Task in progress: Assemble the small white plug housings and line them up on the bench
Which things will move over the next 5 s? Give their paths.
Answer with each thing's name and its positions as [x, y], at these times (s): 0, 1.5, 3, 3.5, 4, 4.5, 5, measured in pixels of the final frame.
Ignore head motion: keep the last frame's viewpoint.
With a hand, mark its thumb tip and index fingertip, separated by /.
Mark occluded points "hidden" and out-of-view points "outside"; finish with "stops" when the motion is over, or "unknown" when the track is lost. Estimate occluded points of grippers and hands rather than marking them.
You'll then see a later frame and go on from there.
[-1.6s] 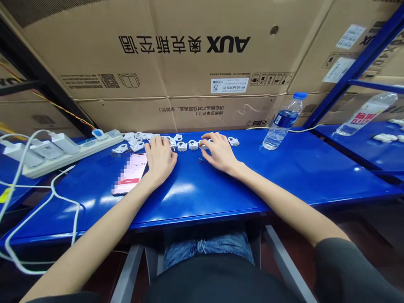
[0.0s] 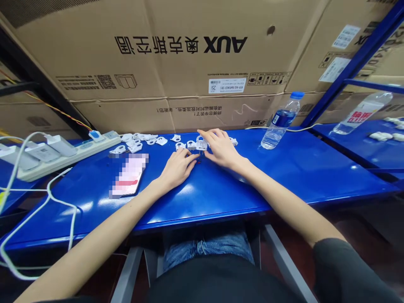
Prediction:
small white plug housing: [201, 144] [204, 141] [195, 153] [196, 153] [196, 151] [170, 139] [168, 149]
left hand: [196, 161]/[200, 156] [197, 163]/[198, 164] [189, 154]/[190, 154] [192, 153]/[192, 153] [191, 156]/[193, 153] [168, 145]/[169, 142] [164, 151]/[164, 150]
right hand: [207, 149]/[198, 131] [207, 148]/[202, 131] [199, 159]/[189, 144] [200, 158]/[190, 143] [200, 156]/[192, 138] [203, 154]/[198, 133] [203, 158]/[198, 139]

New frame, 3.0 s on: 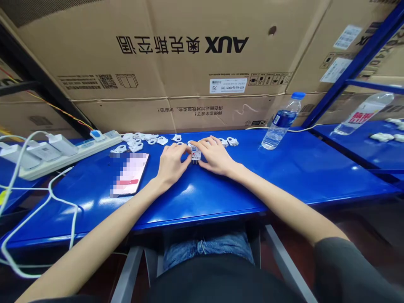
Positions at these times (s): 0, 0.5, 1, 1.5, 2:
small white plug housing: [196, 152] [197, 153] [196, 151] [171, 139] [169, 148]
left hand: [190, 153]/[191, 154] [193, 152]/[193, 152] [191, 156]/[193, 152] [169, 144]/[169, 141] [165, 150]/[164, 150]
right hand: [200, 159]/[190, 144] [201, 157]/[191, 143] [201, 156]/[193, 138] [204, 153]/[198, 133] [204, 158]/[198, 139]

